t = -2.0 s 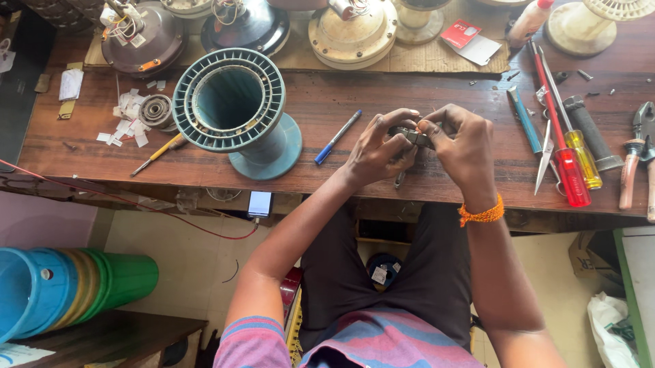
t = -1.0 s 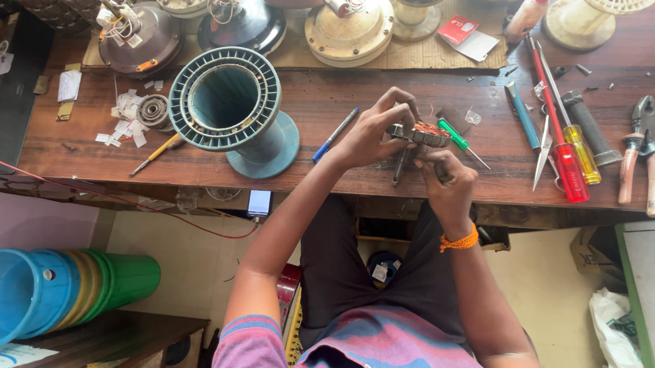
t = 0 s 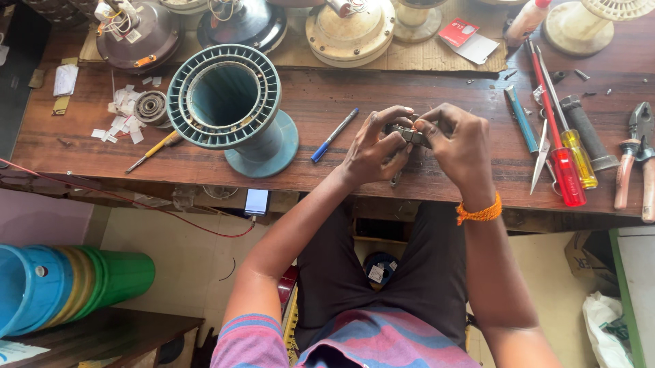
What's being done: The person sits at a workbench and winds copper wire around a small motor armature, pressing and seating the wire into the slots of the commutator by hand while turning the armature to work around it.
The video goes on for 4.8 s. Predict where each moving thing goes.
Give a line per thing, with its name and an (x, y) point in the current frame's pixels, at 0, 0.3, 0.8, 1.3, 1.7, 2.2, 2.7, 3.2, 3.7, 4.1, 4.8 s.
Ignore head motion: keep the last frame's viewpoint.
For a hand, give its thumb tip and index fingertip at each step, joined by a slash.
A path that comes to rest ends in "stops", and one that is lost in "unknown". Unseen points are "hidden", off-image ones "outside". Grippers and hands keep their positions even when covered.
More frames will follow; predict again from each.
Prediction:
left hand: (409, 148)/(399, 145) (415, 156)/(403, 145) (411, 150)/(402, 138) (407, 158)/(413, 148) (406, 153)/(399, 148) (411, 151)/(401, 147) (411, 151)/(408, 134) (413, 152)/(413, 128) (405, 155)/(418, 155) (406, 155)/(407, 151) (405, 150)/(402, 146)
right hand: (421, 120)/(423, 118) (434, 118)/(436, 117) (424, 160)/(428, 156) (407, 171)/(410, 165) (426, 159)/(428, 154) (426, 114)/(426, 112) (434, 151)/(437, 146) (423, 161)/(425, 158) (419, 165)/(422, 164) (424, 169)/(427, 165) (425, 113)/(428, 112)

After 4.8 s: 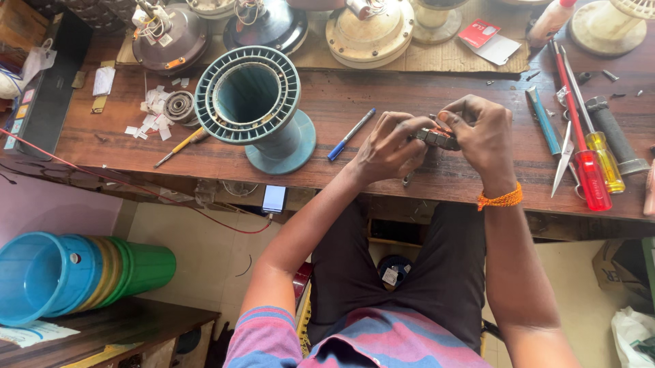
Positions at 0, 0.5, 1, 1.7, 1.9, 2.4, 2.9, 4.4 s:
left hand: (421, 150)/(417, 145) (429, 150)/(427, 133) (427, 150)/(427, 132) (424, 155)/(421, 148) (424, 149)/(414, 147) (437, 155)/(424, 139) (432, 151)/(417, 139) (426, 147)/(416, 143)
right hand: (442, 113)/(445, 112) (455, 146)/(458, 143) (437, 160)/(437, 154) (443, 161)/(447, 157) (441, 134)/(445, 131) (449, 118)/(452, 114) (447, 153)/(453, 149) (437, 120)/(440, 119)

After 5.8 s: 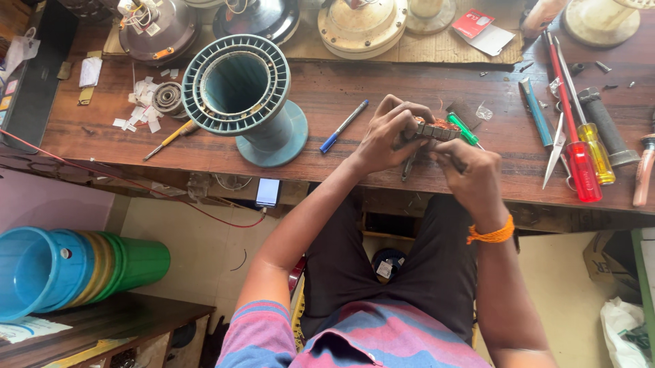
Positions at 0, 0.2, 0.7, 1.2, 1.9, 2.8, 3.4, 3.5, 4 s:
left hand: (426, 143)/(410, 131) (421, 147)/(426, 137) (424, 149)/(420, 142) (424, 143)/(412, 139) (432, 144)/(419, 133) (424, 139)/(435, 112) (425, 135)/(439, 110) (419, 135)/(435, 113) (417, 138)/(427, 118)
right hand: (433, 153)/(437, 146) (427, 155)/(430, 149) (435, 161)/(438, 162) (433, 113)/(440, 114) (471, 136)/(473, 133) (419, 157)/(425, 152) (421, 152)/(421, 141) (421, 152)/(421, 142) (429, 156)/(425, 148)

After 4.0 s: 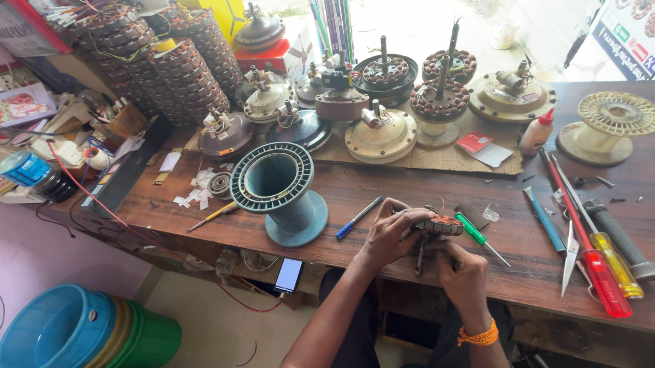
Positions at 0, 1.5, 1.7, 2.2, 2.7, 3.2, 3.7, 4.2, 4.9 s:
left hand: (425, 232)/(430, 213) (415, 240)/(431, 217) (418, 239)/(435, 215) (415, 229)/(438, 214) (419, 229)/(433, 212) (425, 244)/(446, 241) (428, 240)/(425, 238) (433, 236)/(423, 232) (444, 238)/(442, 216)
right hand: (439, 251)/(434, 243) (422, 258)/(431, 245) (429, 249)/(432, 244) (450, 249)/(442, 236) (456, 253)/(454, 246) (451, 252)/(445, 236) (456, 242)/(449, 248) (443, 203)/(445, 200) (445, 250)/(448, 245)

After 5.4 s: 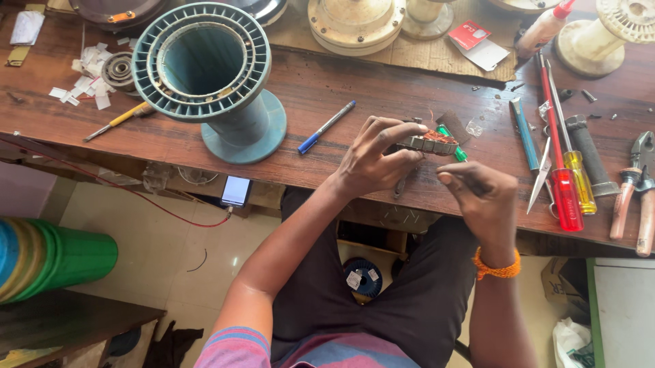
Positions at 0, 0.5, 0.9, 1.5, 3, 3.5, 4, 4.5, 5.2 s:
motor armature with copper windings: (428, 144) (422, 142) (429, 145) (426, 144) (423, 141) (430, 144) (423, 145) (421, 145) (410, 139)
left hand: (416, 162)/(414, 158) (418, 163)/(405, 155) (422, 162)/(407, 156) (420, 156)/(411, 133) (260, 180)/(214, 149) (254, 177)/(219, 153) (251, 163)/(216, 143) (261, 171)/(227, 135) (378, 194)/(416, 181)
right hand: (441, 174)/(442, 168) (430, 127)/(435, 123) (448, 121)/(453, 118) (462, 153)/(465, 152) (447, 172)/(443, 173) (439, 157)/(435, 144) (440, 172)/(444, 165) (442, 172)/(443, 167) (421, 180)/(419, 171)

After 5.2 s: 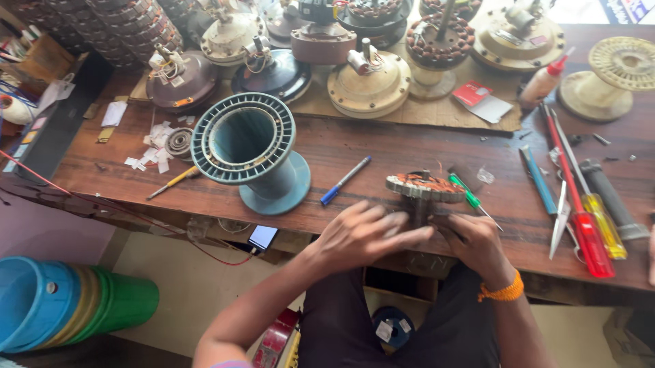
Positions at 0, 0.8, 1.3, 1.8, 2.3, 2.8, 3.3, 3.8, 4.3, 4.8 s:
motor armature with copper windings: (424, 188) (424, 189) (422, 189) (424, 189) (439, 195) (436, 193) (436, 193) (431, 192) (437, 193) (437, 195)
left hand: (393, 241)/(426, 228) (425, 208)/(422, 205) (423, 206)/(416, 204) (429, 204)/(421, 205) (439, 205)/(460, 177) (435, 208)/(436, 183) (427, 213)/(446, 209) (427, 205)/(418, 202) (433, 209)/(424, 202) (437, 208)/(428, 190)
right hand: (438, 226)/(435, 218) (457, 227)/(458, 220) (443, 171)/(443, 167) (447, 161)/(448, 159) (476, 168)/(472, 164) (464, 217)/(459, 211) (440, 226)/(442, 220) (449, 204)/(454, 199) (443, 173)/(443, 171) (461, 206)/(465, 202)

